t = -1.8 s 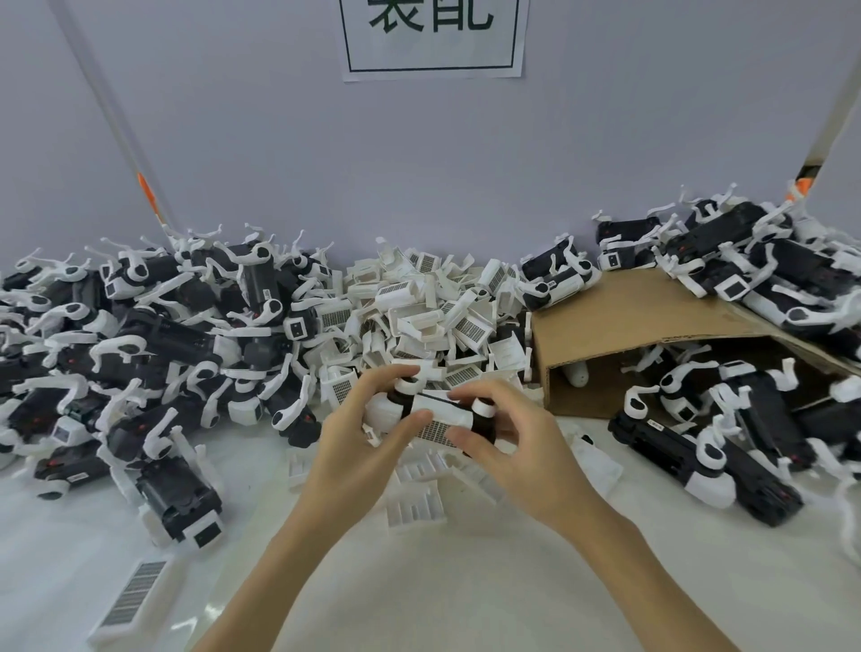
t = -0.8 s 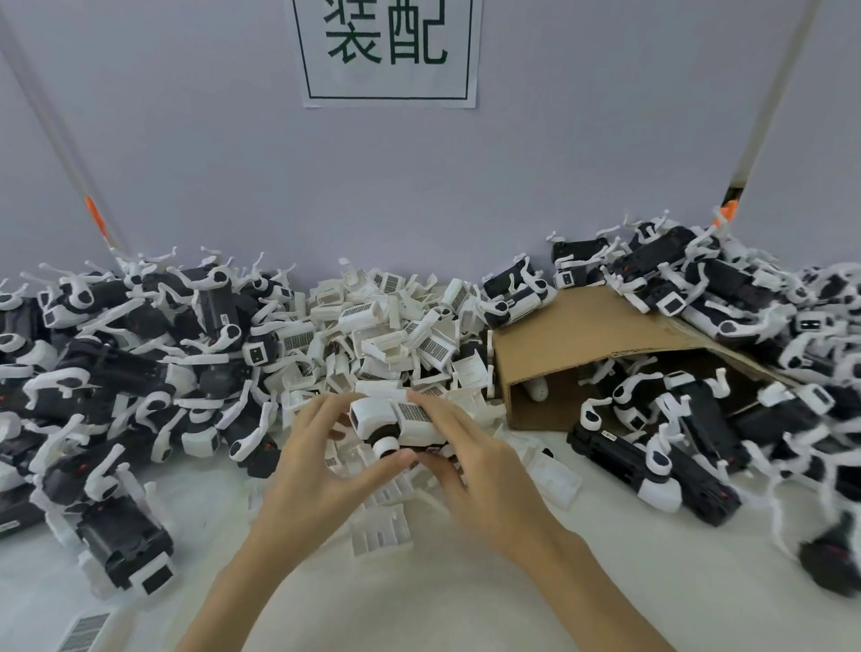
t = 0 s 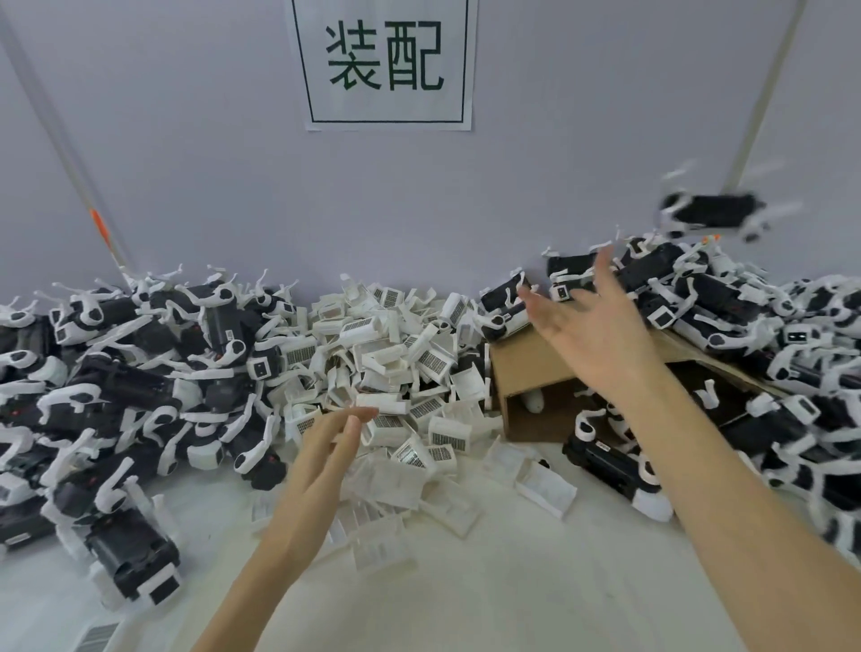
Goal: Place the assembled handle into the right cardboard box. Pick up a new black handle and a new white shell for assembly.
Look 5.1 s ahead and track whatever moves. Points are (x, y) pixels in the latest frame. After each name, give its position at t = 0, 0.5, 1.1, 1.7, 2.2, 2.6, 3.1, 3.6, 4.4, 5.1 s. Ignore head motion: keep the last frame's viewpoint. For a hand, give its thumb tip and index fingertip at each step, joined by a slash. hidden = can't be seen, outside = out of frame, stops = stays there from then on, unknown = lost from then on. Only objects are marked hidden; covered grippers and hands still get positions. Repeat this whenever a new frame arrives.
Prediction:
black and white robot dog body (handle): (257, 456) (257, 456) (348, 424) (422, 452) (407, 438) (436, 436) (415, 442) (396, 432) (411, 453) (435, 485)
left hand: (351, 428)/(381, 416) (297, 451)/(274, 421) (365, 430)/(317, 408) (407, 445)/(375, 398) (399, 470)/(383, 402) (383, 475)/(387, 395) (392, 442)/(395, 422) (414, 463)/(372, 392) (394, 442)/(364, 379) (463, 501)/(448, 428)
right hand: (588, 253)/(568, 266) (470, 415)/(447, 421) (470, 420)/(446, 423) (462, 415)/(428, 433) (462, 429)/(438, 407) (472, 411)/(445, 417) (449, 429)/(440, 395) (452, 425)/(446, 430) (438, 481)/(429, 419) (424, 504)/(404, 468)

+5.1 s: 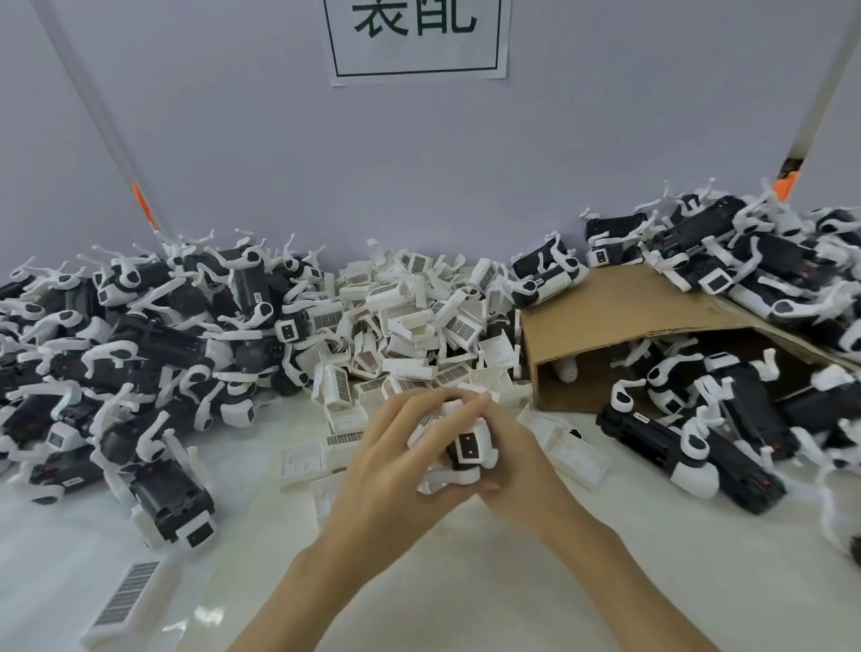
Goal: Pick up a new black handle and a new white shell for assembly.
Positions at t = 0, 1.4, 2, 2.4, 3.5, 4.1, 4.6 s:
black and white robot dog body (handle): (457, 441) (438, 418) (431, 407) (436, 406) (398, 410) (441, 444) (429, 445)
white shell with barcode-like grille: hidden hidden hidden hidden (488, 400) (532, 400) (471, 424)
left hand: (489, 465)/(474, 389) (423, 457)/(408, 380) (368, 371)/(425, 411) (394, 386)/(418, 396) (359, 378)/(361, 375) (412, 396)/(413, 401) (385, 399)/(412, 402)
right hand: (449, 466)/(429, 430) (462, 442)/(466, 371) (456, 406)/(456, 384) (460, 404)/(456, 389) (473, 409)/(490, 386) (500, 375)/(497, 397) (433, 430)/(445, 372)

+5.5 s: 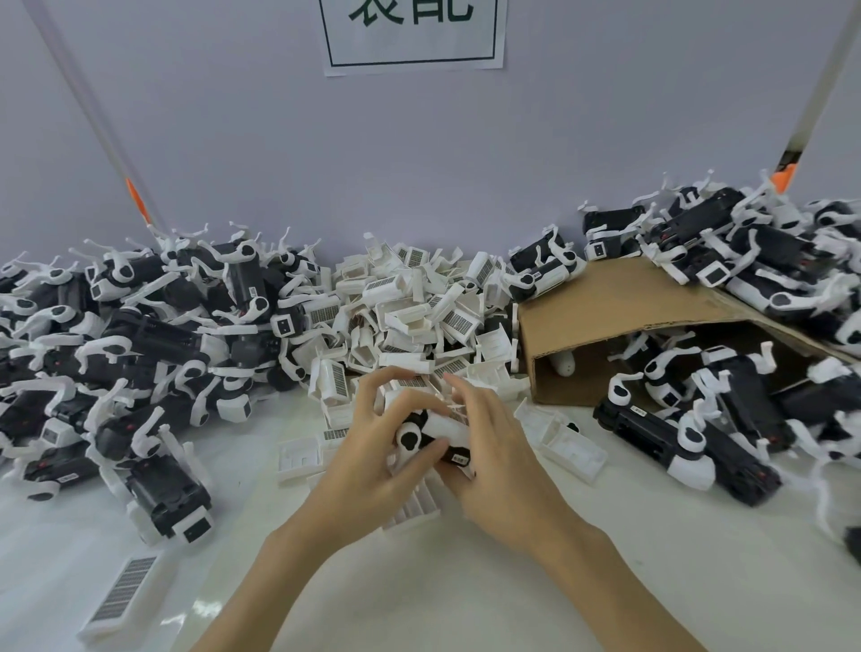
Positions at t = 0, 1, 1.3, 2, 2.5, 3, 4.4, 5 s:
black and white robot dog body (handle): (433, 436) (432, 414) (459, 437) (435, 420) (428, 426) (431, 413) (423, 405) (467, 418)
white shell with barcode-like grille: (444, 428) (444, 401) (466, 437) (442, 423) (437, 427) (444, 406) (431, 405) (471, 437)
left hand: (442, 442)/(447, 412) (428, 434)/(440, 401) (436, 445)/(463, 425) (428, 431)/(427, 376) (422, 420)/(418, 381) (437, 432)/(425, 386) (423, 442)/(401, 364) (463, 468)/(416, 346)
right hand: (431, 456)/(445, 372) (463, 409)/(443, 381) (467, 429)/(447, 427) (433, 439)/(437, 396) (429, 447)/(428, 388) (452, 432)/(446, 374) (440, 441)/(457, 348) (497, 365)/(492, 362)

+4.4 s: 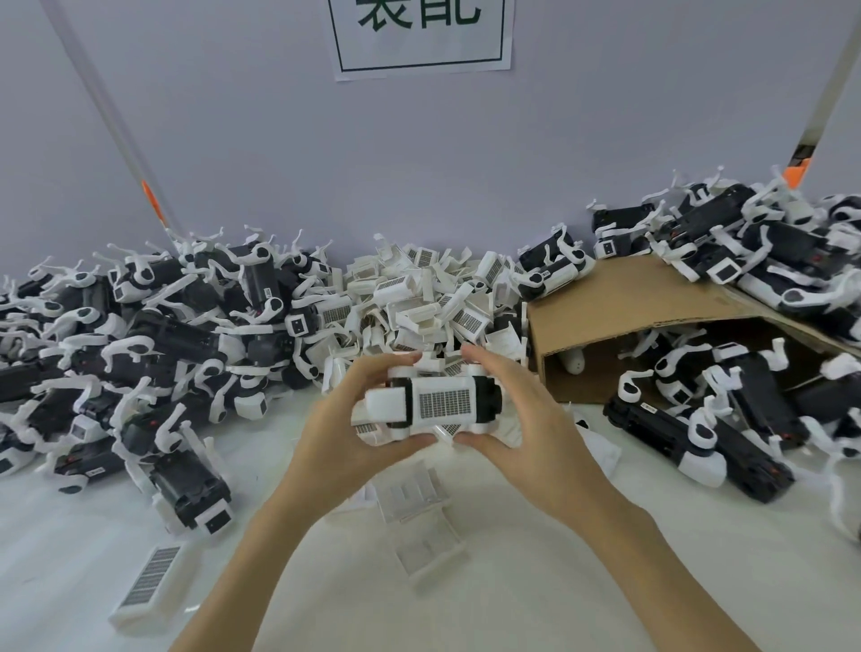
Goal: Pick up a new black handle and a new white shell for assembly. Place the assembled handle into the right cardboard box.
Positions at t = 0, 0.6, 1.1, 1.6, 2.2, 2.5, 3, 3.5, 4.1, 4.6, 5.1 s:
black and white robot dog body (handle): (435, 402) (478, 415) (427, 396) (508, 350) hidden hidden hidden hidden hidden hidden hidden
white shell with barcode-like grille: (443, 402) (482, 433) (431, 397) (512, 355) hidden hidden hidden hidden hidden hidden hidden
black and white robot dog body (handle): (188, 485) (188, 485) (188, 485) (188, 485) (188, 485) (188, 485) (195, 481) (393, 414) (503, 382) stops
white ribbed plastic shell: (426, 543) (426, 543) (426, 543) (426, 543) (426, 543) (426, 543) (426, 543) (426, 543) (426, 543) (426, 543) (492, 592)
left hand: (435, 438)/(413, 362) (474, 463)/(427, 344) (386, 365)/(408, 380) (331, 344)/(390, 371) (386, 397)/(388, 411) (297, 403)/(272, 393) (293, 432)/(303, 406) (504, 450)/(501, 442) (545, 567)/(539, 472) (492, 501)/(496, 448) (513, 590)/(524, 475)
right hand: (451, 437)/(467, 346) (507, 362)/(502, 360) (448, 432)/(488, 324) (486, 379)/(503, 369) (541, 331)/(511, 353) (501, 386)/(481, 404) (505, 389)/(483, 402) (483, 391)/(461, 384) (540, 366)/(544, 362) stops

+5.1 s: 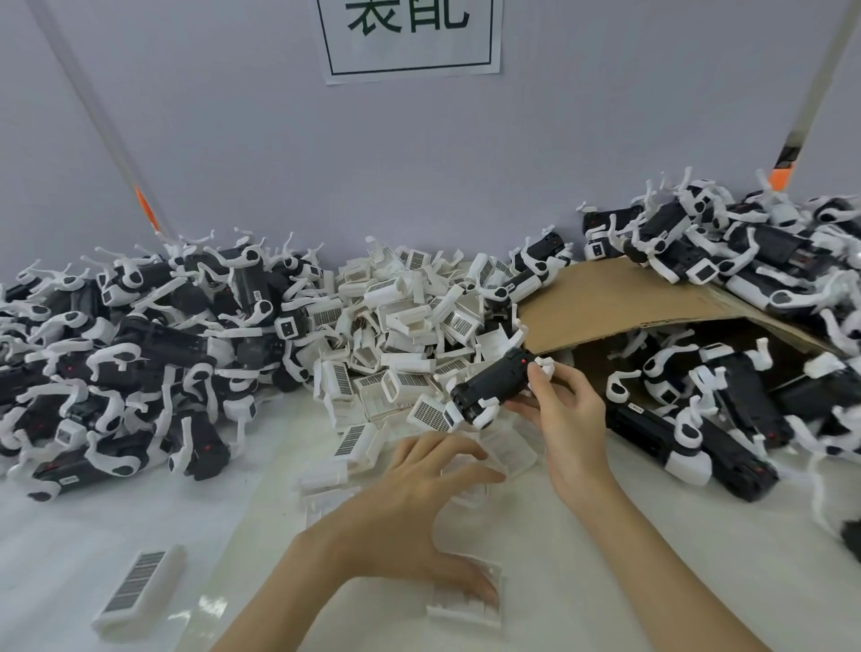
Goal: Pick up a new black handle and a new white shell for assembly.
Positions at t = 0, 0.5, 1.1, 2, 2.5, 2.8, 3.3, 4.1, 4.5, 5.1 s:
black and white robot dog body (handle): (492, 384) (490, 384) (439, 408) (449, 390) (420, 393) (421, 392) (446, 432) (437, 404) (438, 420) (417, 405)
white ribbed plastic shell: (467, 591) (455, 540) hidden hidden hidden hidden hidden hidden hidden hidden
left hand: (499, 590)/(510, 476) (481, 523)/(484, 446) (447, 426)/(418, 374) (398, 410)/(411, 394) (391, 367)/(390, 356) (406, 382)/(398, 355) (493, 457)/(479, 389) (430, 405)/(406, 352) (396, 375)/(403, 382) (405, 396)/(389, 359)
right hand: (532, 366)/(533, 365) (527, 367)/(531, 365) (474, 384)/(453, 390) (485, 390)/(471, 372) (462, 457)/(442, 390) (461, 407)/(454, 380) (436, 444)/(429, 399) (451, 429)/(476, 368) (460, 419)/(474, 374) (461, 415)/(471, 360)

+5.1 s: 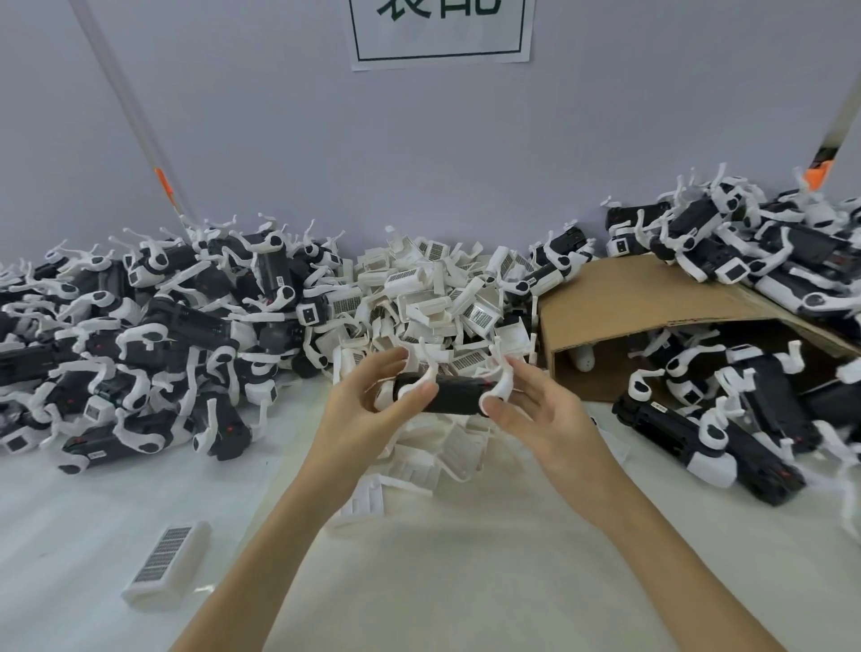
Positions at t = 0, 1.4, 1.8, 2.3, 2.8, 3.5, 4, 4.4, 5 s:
black and white robot dog body (handle): (449, 394) (487, 413) (445, 378) (479, 367) (459, 392) (462, 389) (456, 397) (415, 374) (395, 363)
left hand: (431, 385)/(413, 349) (471, 445)/(466, 361) (431, 385)/(417, 381) (422, 365)/(423, 362) (465, 397)/(456, 363) (455, 422)/(437, 344) (448, 428)/(435, 359) (397, 355)/(403, 374) (379, 347)/(377, 362)
right hand: (485, 406)/(495, 353) (524, 365)/(501, 403) (511, 376)/(493, 370) (531, 365)/(475, 387) (468, 418)/(468, 359) (465, 423)/(482, 348) (464, 430)/(489, 358) (511, 376)/(482, 374) (482, 427)/(481, 421)

